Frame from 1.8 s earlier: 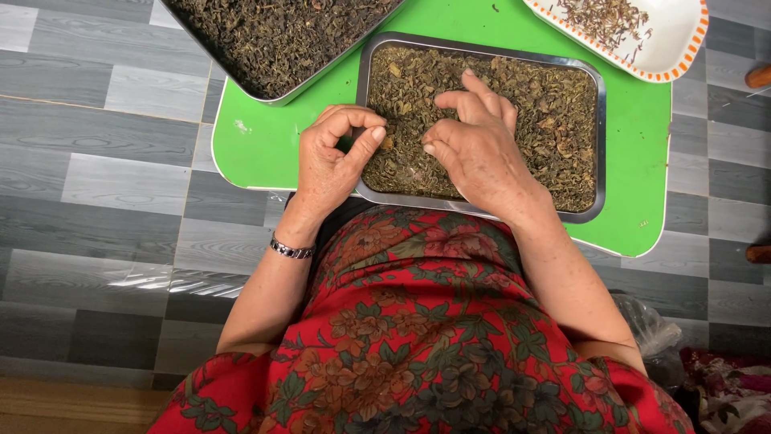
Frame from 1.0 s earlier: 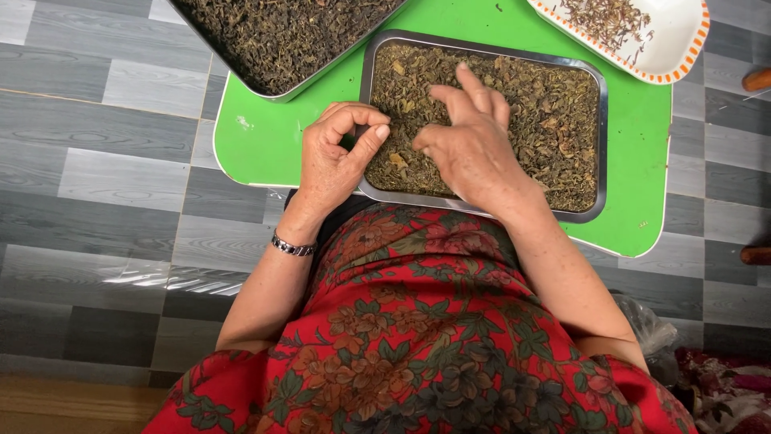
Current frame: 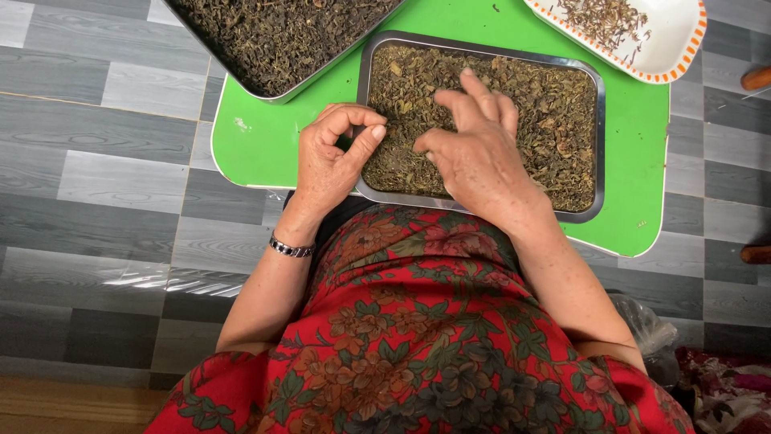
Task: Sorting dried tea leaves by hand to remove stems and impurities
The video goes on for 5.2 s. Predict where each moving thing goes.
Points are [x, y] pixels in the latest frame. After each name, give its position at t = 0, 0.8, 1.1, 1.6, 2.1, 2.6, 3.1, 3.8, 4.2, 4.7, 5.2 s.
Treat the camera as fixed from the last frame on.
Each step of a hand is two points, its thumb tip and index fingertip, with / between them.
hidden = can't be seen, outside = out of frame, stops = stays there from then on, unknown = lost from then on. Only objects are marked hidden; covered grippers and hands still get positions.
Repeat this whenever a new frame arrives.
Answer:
left hand: [384, 127]/[381, 124] [383, 128]/[380, 125] [388, 126]/[386, 126] [384, 121]/[383, 117] [389, 128]/[386, 124] [420, 167]/[425, 164] [427, 169]/[424, 171] [407, 138]/[404, 144] [424, 165]/[424, 173] [426, 158]/[425, 164] [424, 165]/[423, 165]
right hand: [432, 159]/[418, 159] [457, 164]/[421, 163] [470, 170]/[430, 163] [454, 168]/[406, 156] [454, 152]/[440, 155] [452, 156]/[445, 156] [452, 157]/[446, 154] [444, 154]/[432, 150] [460, 153]/[446, 144] [457, 154]/[449, 145] [456, 157]/[450, 152]

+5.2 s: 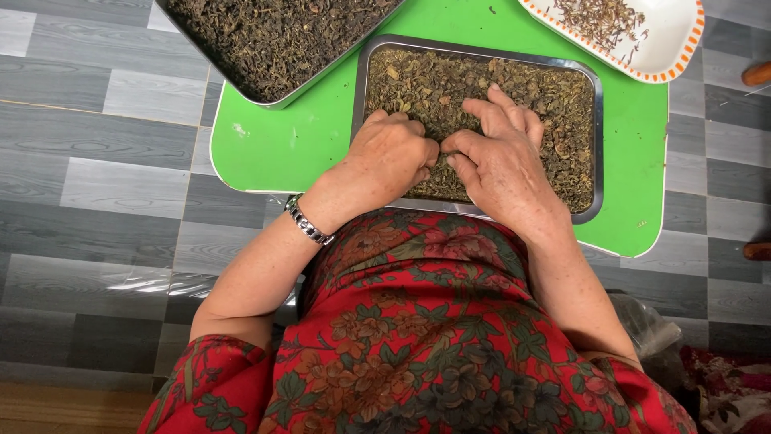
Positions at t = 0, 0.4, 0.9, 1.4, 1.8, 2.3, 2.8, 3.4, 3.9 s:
small dried tea leaf piece: hidden hidden [444, 125] [437, 129] [421, 147] hidden hidden hidden hidden
left hand: [423, 167]/[422, 168] [438, 150]/[423, 149] [438, 125]/[446, 118] [434, 129]/[448, 117] [428, 128]/[446, 112] [427, 131]/[443, 109] [422, 163]/[437, 149] [427, 182]/[443, 171] [408, 149]/[413, 144]
right hand: [455, 160]/[448, 154] [455, 160]/[449, 152] [453, 137]/[452, 119] [457, 133]/[448, 128] [435, 131]/[433, 123] [432, 127]/[444, 139] [439, 93]/[444, 98] [323, 17]/[337, 39] [419, 137]/[415, 113]

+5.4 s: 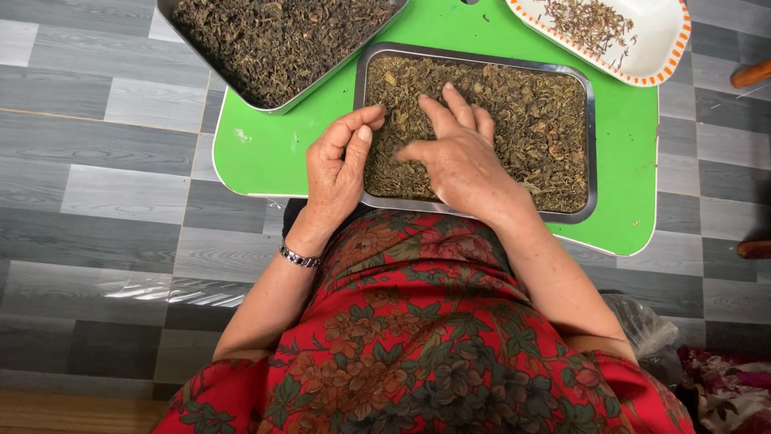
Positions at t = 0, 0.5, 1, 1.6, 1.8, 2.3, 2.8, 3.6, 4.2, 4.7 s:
left hand: [366, 130]/[378, 111] [352, 124]/[362, 100] [349, 122]/[359, 97] [352, 123]/[360, 99] [351, 124]/[360, 99] [376, 129]/[406, 98] [435, 181]/[433, 148] [389, 138]/[399, 134] [410, 122]/[411, 131] [410, 121]/[405, 133]
right hand: [433, 166]/[396, 164] [429, 152]/[387, 139] [431, 133]/[401, 97] [434, 136]/[412, 99] [439, 153]/[412, 164] [449, 155]/[414, 151] [481, 146]/[463, 131] [459, 163]/[427, 154] [460, 162]/[435, 158] [457, 158]/[437, 157]

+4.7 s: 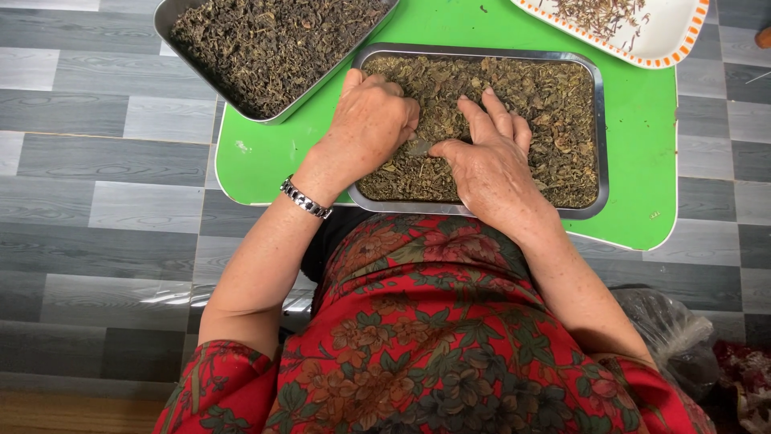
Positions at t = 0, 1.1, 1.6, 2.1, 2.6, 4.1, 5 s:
left hand: [406, 122]/[401, 134] [296, 62]/[294, 25] [385, 119]/[369, 138] [366, 101]/[385, 110] [387, 137]/[407, 142] [328, 253]/[316, 262] [261, 320]/[282, 313]
right hand: [454, 157]/[434, 157] [464, 165]/[457, 145] [462, 173]/[457, 155] [462, 175]/[456, 158] [461, 176]/[455, 158] [650, 258]/[648, 252] [561, 346]/[539, 320]

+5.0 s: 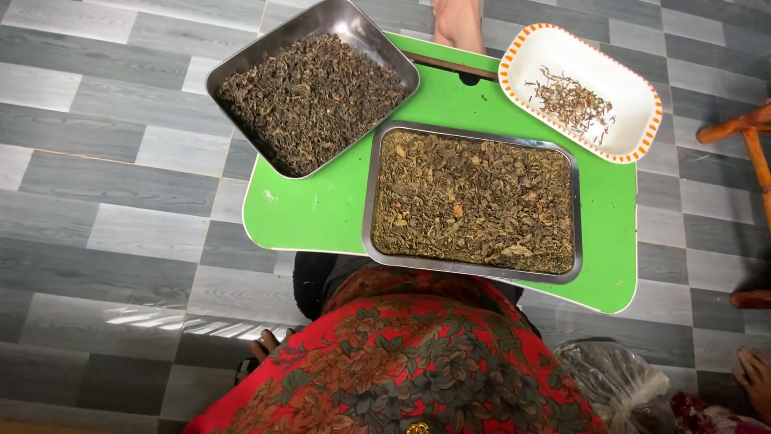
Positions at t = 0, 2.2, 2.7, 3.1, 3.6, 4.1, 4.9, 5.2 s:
left hand: [248, 352]/[269, 346] [290, 337]/[289, 323] [275, 325]/[278, 321] [279, 332]/[272, 324] [273, 338]/[268, 334] [263, 338]/[268, 332] [272, 344]/[274, 337] [340, 305]/[341, 297]
right hand: [536, 394]/[517, 367] [586, 382]/[577, 382] [458, 192]/[451, 161] [414, 200]/[414, 168] [443, 205]/[441, 182] [452, 204]/[451, 185] stops

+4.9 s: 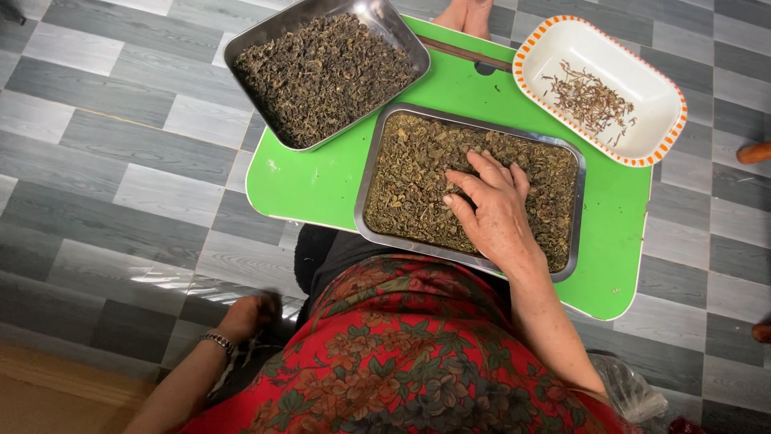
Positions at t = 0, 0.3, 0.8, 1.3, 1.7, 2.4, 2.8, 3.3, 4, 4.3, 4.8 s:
left hand: [268, 318]/[271, 312] [325, 284]/[327, 277] [389, 174]/[398, 162] [411, 179]/[428, 164] [417, 181]/[419, 148] [412, 185]/[419, 171] [395, 186]/[400, 183] [391, 185]/[398, 178] [413, 178]/[418, 166] [393, 175]/[409, 178] [380, 173]/[405, 160]
right hand: [448, 197]/[449, 178] [446, 197]/[444, 175] [433, 210]/[432, 186] [431, 208]/[424, 187] [466, 214]/[459, 203] [468, 209]/[465, 188] [452, 187]/[454, 151] [437, 209]/[423, 195] [457, 176]/[459, 172] [468, 166]/[463, 159] [452, 172]/[438, 176]

